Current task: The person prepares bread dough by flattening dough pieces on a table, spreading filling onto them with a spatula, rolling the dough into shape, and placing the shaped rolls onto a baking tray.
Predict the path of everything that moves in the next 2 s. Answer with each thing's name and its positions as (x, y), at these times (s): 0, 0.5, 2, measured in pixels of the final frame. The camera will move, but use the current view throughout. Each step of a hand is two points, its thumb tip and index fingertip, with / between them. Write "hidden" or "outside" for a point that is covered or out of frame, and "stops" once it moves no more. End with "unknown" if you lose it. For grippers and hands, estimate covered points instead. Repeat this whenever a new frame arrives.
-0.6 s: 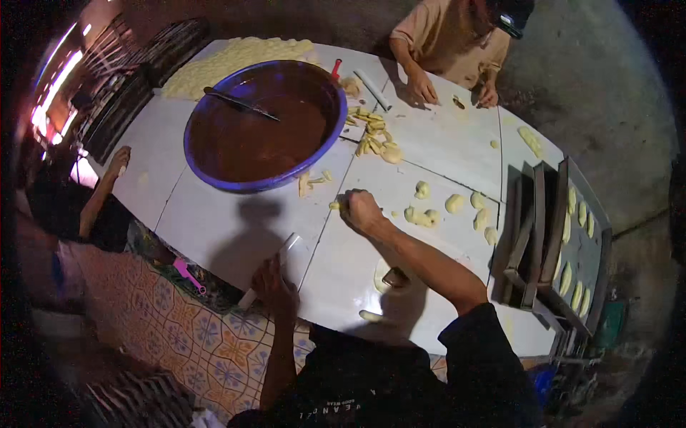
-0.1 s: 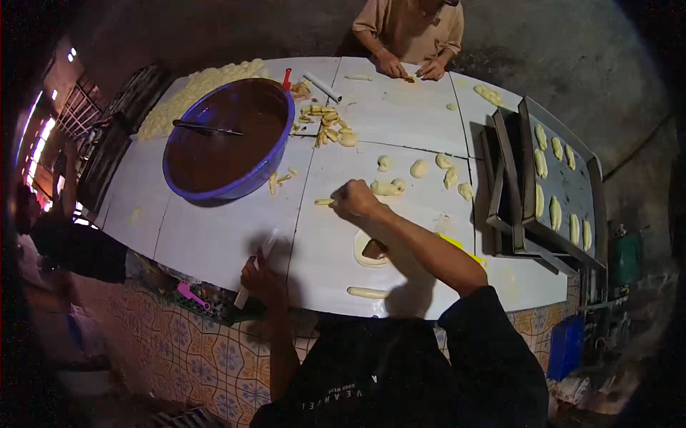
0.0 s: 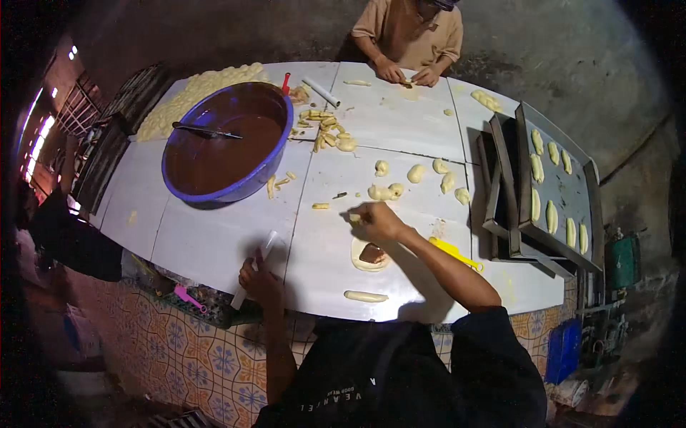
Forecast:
white rolling pin: (254, 270) (263, 246) (263, 246)
flattened dough with chocolate filling: (370, 253) (367, 254) (370, 233)
small banana slice: (355, 218) (360, 239) hidden
left hand: (264, 269)/(255, 250) (352, 240)/(353, 231) (362, 226)/(352, 203)
right hand: (360, 226)/(349, 214) (368, 240)/(362, 234) (369, 229)/(383, 208)

